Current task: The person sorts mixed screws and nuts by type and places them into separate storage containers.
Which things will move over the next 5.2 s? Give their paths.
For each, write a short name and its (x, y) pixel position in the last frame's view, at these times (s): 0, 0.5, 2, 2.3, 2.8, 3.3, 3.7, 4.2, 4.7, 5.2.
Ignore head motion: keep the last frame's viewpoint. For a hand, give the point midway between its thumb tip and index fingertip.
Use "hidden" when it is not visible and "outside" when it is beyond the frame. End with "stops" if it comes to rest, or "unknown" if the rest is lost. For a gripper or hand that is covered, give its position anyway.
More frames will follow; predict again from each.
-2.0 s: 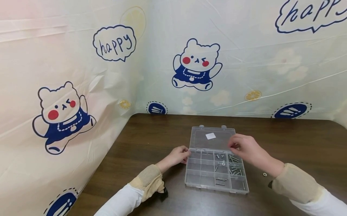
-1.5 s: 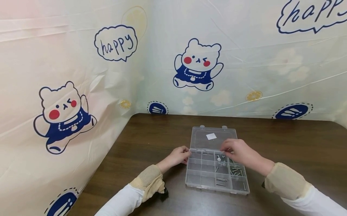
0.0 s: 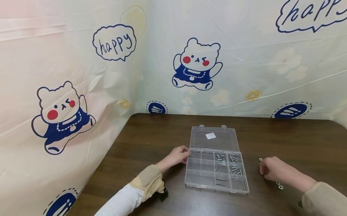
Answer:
small silver nut: (264, 175) (263, 173) (220, 148) (212, 146) (207, 151) (205, 155) stops
right hand: (260, 176) (258, 174) (216, 150) (209, 148) (204, 151) (208, 151) (224, 151) (245, 156) (253, 159) (254, 161)

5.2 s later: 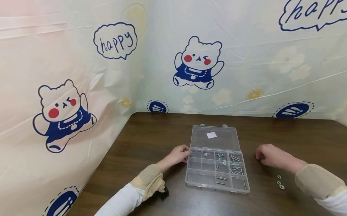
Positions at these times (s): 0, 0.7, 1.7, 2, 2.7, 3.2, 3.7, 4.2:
small silver nut: (259, 158) (253, 155) (223, 145) (213, 144) (208, 149) (204, 160) stops
right hand: (255, 161) (251, 158) (220, 148) (211, 147) (207, 151) (226, 153) (241, 155) (259, 158)

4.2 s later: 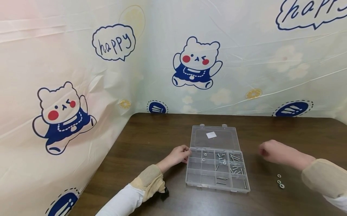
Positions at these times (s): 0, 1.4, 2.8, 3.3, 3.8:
small silver nut: hidden (254, 154) (211, 151) (212, 156) (212, 156)
right hand: (258, 157) (251, 157) (208, 154) (215, 153) (229, 155)

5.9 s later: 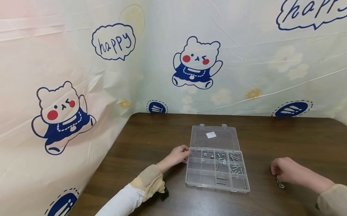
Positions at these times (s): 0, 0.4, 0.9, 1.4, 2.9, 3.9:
small silver nut: (275, 174) (261, 162) (245, 151) (220, 147) (211, 161) (211, 161)
right hand: (274, 176) (259, 164) (241, 154) (217, 150) (225, 156) (261, 173)

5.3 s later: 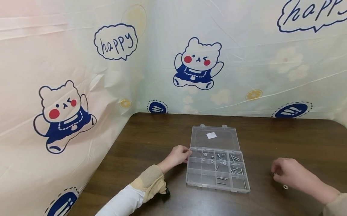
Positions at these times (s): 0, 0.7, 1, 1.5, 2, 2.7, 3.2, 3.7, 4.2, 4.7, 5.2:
small silver nut: (274, 175) (249, 150) (238, 147) (218, 144) (209, 151) (208, 159) stops
larger silver nut: (285, 187) (285, 187) (285, 187) (285, 187) (285, 187) (285, 187) (285, 187) (285, 187) (278, 179) (271, 172) (264, 165)
right hand: (270, 175) (246, 152) (234, 148) (214, 146) (204, 152) (224, 156) (247, 164) (263, 172) (275, 183) unknown

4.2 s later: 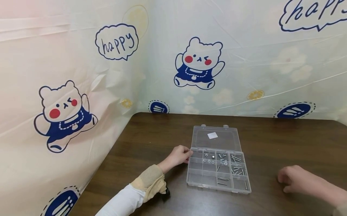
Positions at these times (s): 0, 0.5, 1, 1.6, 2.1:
larger silver nut: (280, 180) (273, 173) (266, 166) (244, 152) (222, 147)

